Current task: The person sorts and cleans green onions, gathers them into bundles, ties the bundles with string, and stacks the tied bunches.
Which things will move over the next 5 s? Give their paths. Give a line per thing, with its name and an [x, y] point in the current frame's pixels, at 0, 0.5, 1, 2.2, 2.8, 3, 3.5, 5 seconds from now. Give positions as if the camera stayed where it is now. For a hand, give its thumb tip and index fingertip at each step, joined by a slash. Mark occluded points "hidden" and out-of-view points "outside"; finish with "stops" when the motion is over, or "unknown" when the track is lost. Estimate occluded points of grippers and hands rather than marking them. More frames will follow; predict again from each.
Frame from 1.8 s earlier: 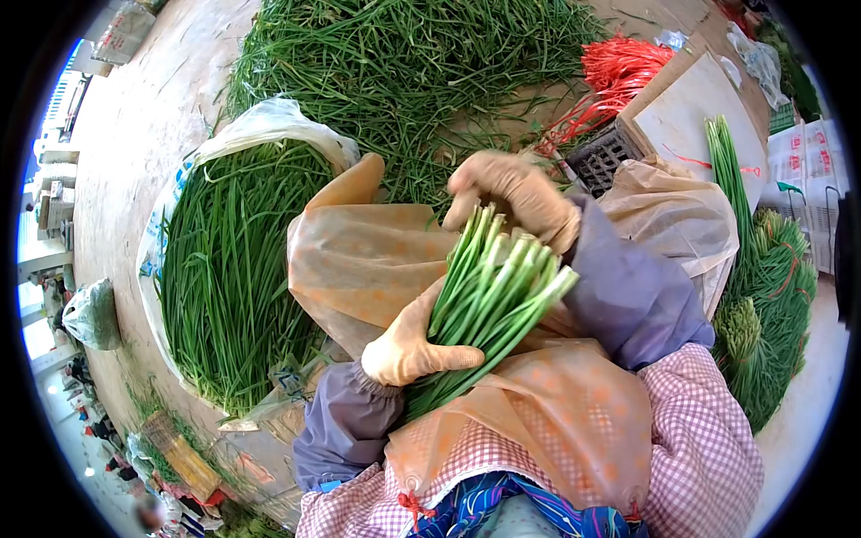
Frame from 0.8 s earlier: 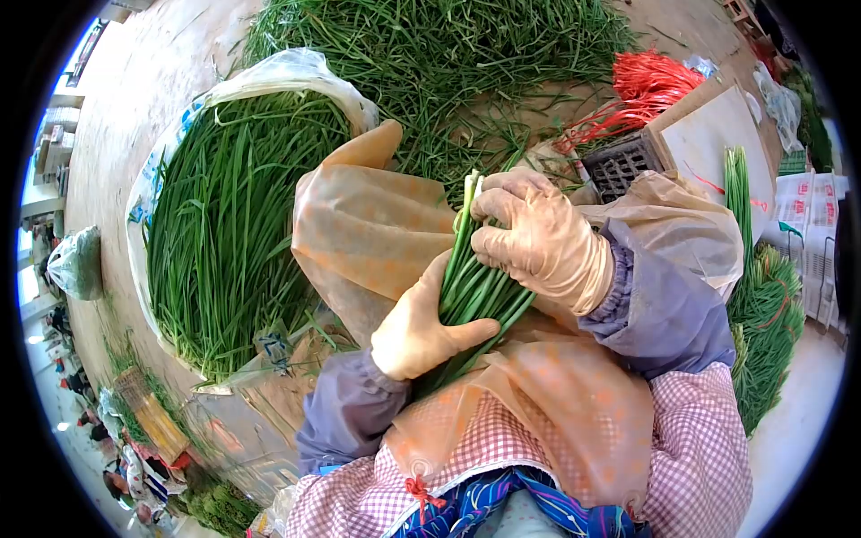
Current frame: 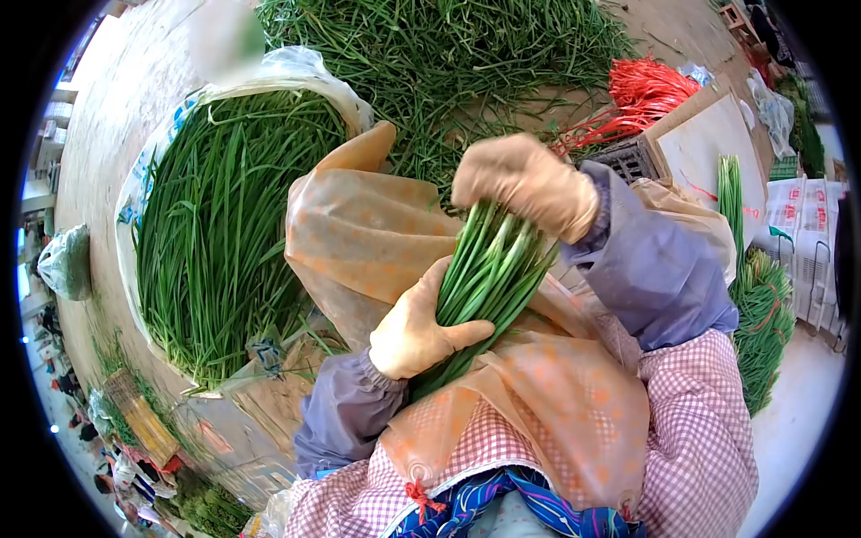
bunch of green onions: [484, 289] [491, 291] [471, 287] [460, 298] [450, 296] [452, 295] [529, 299] hidden
left hand: [491, 327]/[465, 260] [488, 327]/[480, 261] [464, 323]/[471, 260] [425, 320]/[447, 273] [430, 329]/[448, 265] [439, 338]/[454, 263] [506, 344]/[497, 282] [208, 402]/[213, 392]
right hand: [462, 183]/[465, 200] [484, 188]/[484, 196] [655, 89]/[646, 93] [633, 164]/[630, 164] [567, 156]/[552, 166] [530, 229]/[535, 173] [482, 241]/[475, 188] [220, 278]/[179, 273]

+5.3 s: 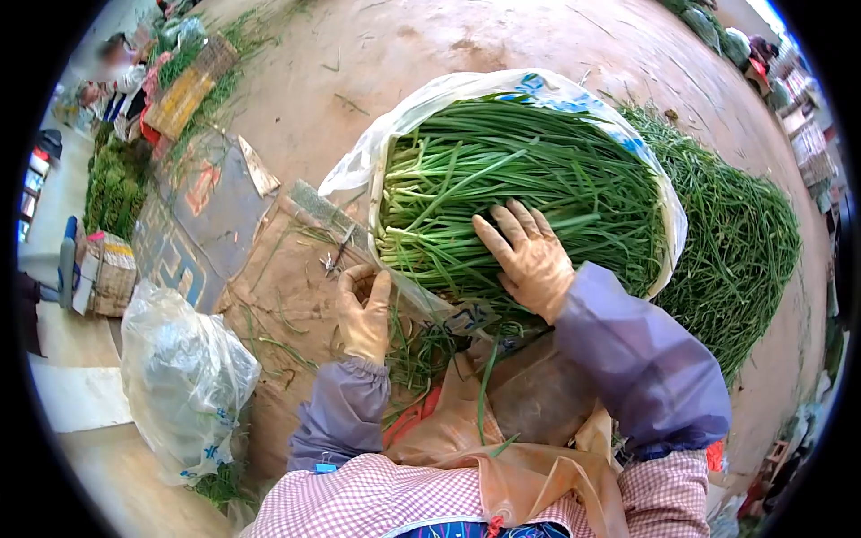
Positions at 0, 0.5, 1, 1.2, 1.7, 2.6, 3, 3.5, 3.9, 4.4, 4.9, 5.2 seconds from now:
thick bunch of green onions: [498, 256] [494, 263] [549, 211] [552, 225] [556, 257] [798, 353] [690, 446] [655, 450] [612, 424] [662, 400] [731, 398] [758, 339]
left hand: [384, 273]/[375, 269] [389, 284]/[386, 285] [378, 292]/[350, 269] [504, 325]/[465, 250] [591, 274]/[571, 215] [667, 307]/[670, 247] [706, 425]/[693, 391] [668, 453]/[655, 431] [657, 431]/[648, 415] [668, 428]/[666, 402] [700, 433]/[710, 412] [740, 368]/[735, 349]
right hand: [506, 272]/[478, 217] [501, 278]/[484, 230] [542, 242]/[554, 205] [572, 238]/[566, 207] [593, 313]/[646, 180] unknown

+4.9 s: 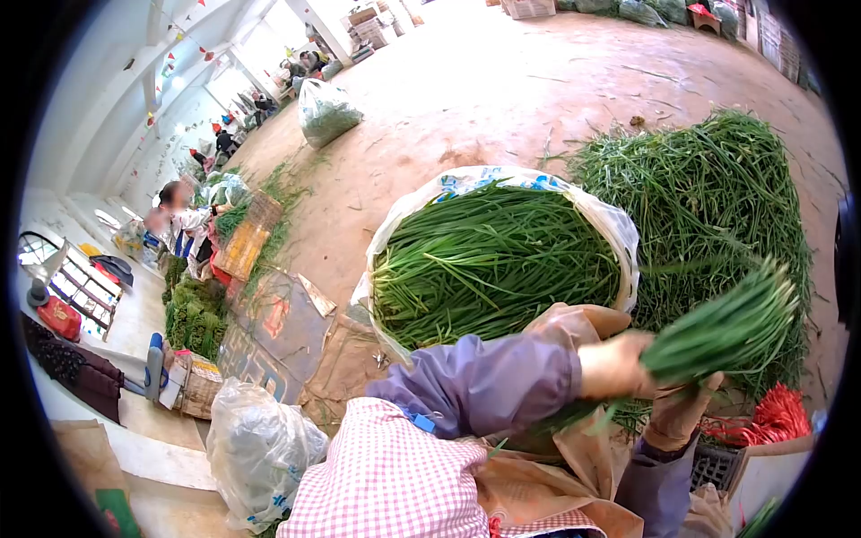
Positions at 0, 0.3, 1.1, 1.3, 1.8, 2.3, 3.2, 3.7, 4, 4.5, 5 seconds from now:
thick bunch of green onions: [693, 343] [695, 266] [577, 382] [574, 380] [574, 384] [572, 378] [574, 395] [570, 403] [575, 415] [575, 421] [583, 423]
left hand: [658, 393]/[673, 368] [678, 306]/[675, 293] [492, 430]/[512, 423] [490, 431]/[510, 424] [491, 435]/[513, 427] [492, 436]/[513, 428] [488, 437]/[504, 431] [487, 438]/[493, 431] [496, 442]/[506, 424] [498, 440]/[512, 421] [496, 443]/[508, 430]
right hand: [712, 371]/[694, 335] [687, 386]/[644, 326] [728, 321]/[717, 322] [727, 354]/[719, 354] [628, 380]/[627, 377] [638, 374]/[641, 358] [750, 361]/[745, 355] [684, 353]/[685, 351] [628, 380]/[640, 360] [708, 374]/[713, 367] [656, 375]/[652, 371]

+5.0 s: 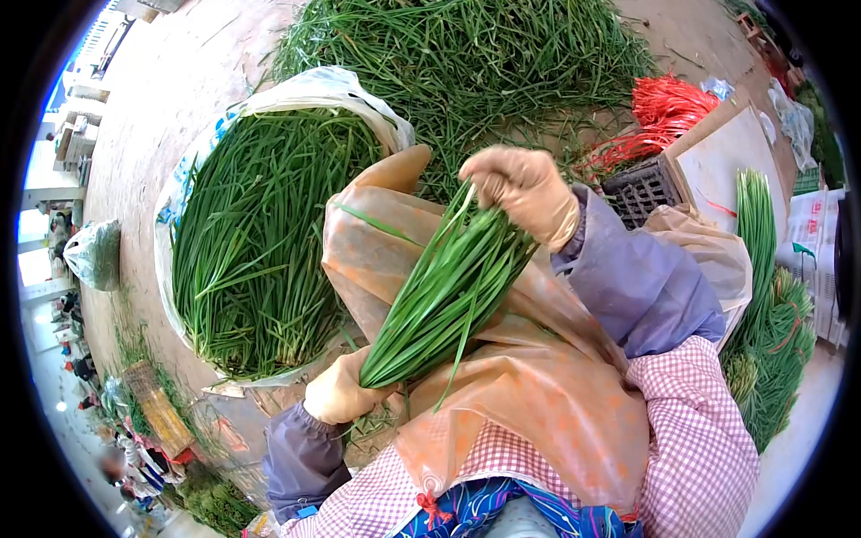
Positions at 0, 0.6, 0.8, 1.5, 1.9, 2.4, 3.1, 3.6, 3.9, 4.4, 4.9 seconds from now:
thick bunch of green onions: [447, 296] [443, 286] [442, 283] [439, 276] [416, 194] [456, 259] [528, 290] [515, 292] [509, 299] [511, 292] [511, 288]
left hand: [399, 386]/[398, 362] [399, 391]/[405, 367] [397, 392]/[403, 371] [381, 380]/[385, 351] [337, 292]/[346, 246] [379, 373]/[382, 308] [537, 329]/[537, 266] [529, 327]/[518, 273] [527, 323]/[512, 266] [526, 320]/[513, 266] [506, 306]/[507, 262]
right hand: [471, 179]/[463, 178] [489, 219]/[491, 205] [511, 179]/[517, 179] [468, 219]/[457, 206] [580, 187]/[585, 185] [502, 177]/[447, 182] [564, 168]/[488, 186] [616, 158]/[596, 162] [532, 239]/[540, 220] [553, 232]/[546, 191] [694, 161]/[661, 125]

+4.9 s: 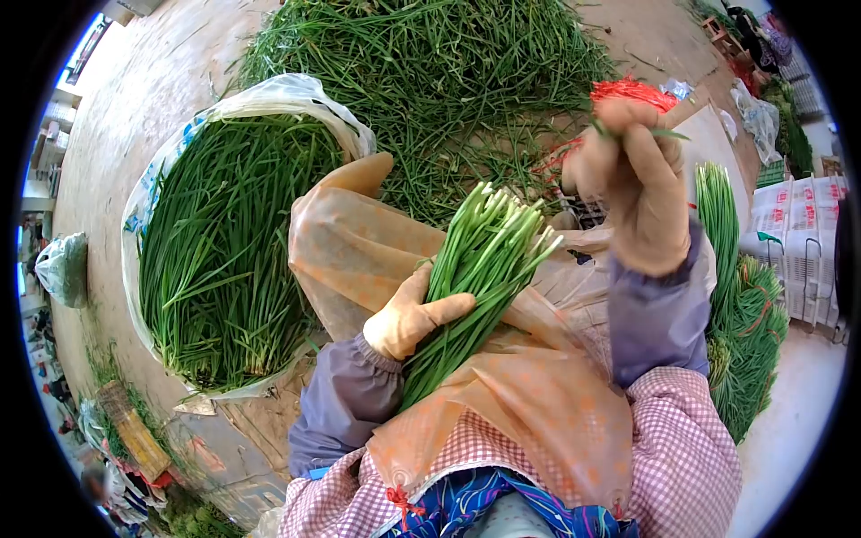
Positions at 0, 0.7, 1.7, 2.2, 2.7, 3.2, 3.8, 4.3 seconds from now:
thick bunch of green onions: [474, 282] [471, 282] [456, 279] [463, 277] [465, 275] [472, 289] [609, 172] [570, 213]
left hand: [469, 299]/[468, 259] [445, 280]/[458, 251] [433, 273]/[444, 250] [436, 271]/[441, 246] [434, 265]/[440, 237] [513, 285]/[522, 262] [440, 250]/[438, 203] [573, 165]/[565, 147]
right hand: [643, 143]/[609, 113] [547, 176]/[528, 169] [488, 245]/[482, 229] [530, 167]/[530, 158] [559, 250]/[501, 200] [509, 208]/[453, 132] [687, 98]/[686, 84] [583, 134]/[597, 118]

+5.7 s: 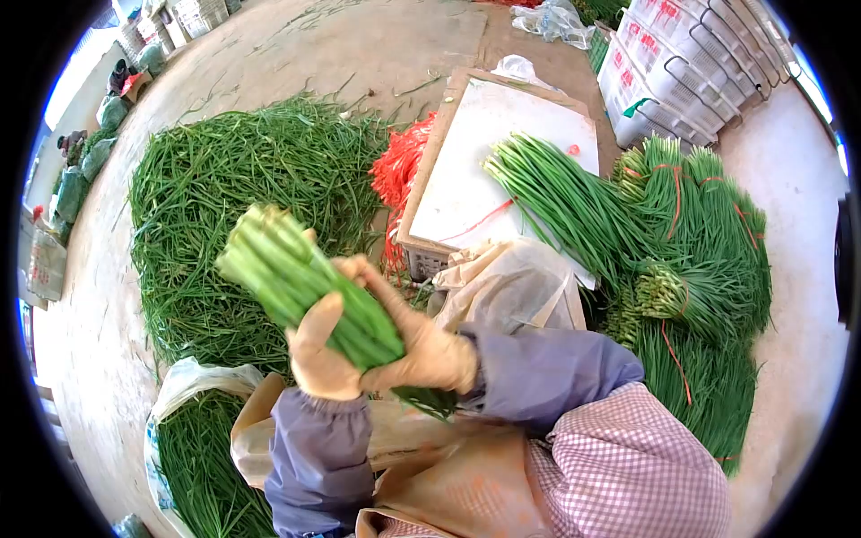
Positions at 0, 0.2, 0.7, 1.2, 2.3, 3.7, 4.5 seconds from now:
bunch of green onions: [565, 208] [565, 208] [565, 208] [546, 201] [523, 203] [461, 234] hidden
thick bunch of green onions: [334, 307] [473, 218] [540, 187] [536, 210] [515, 215] [465, 240] hidden
left hand: [329, 299]/[309, 238] [469, 189]/[463, 178] [522, 179]/[503, 200] [522, 176]/[507, 192] [471, 169]/[464, 165] [381, 273]/[381, 283] outside
right hand: [364, 390]/[365, 262] [485, 281]/[476, 208] [547, 228]/[559, 169] [545, 184]/[563, 156] [526, 172]/[528, 160] [442, 219]/[435, 199] [298, 535]/outside

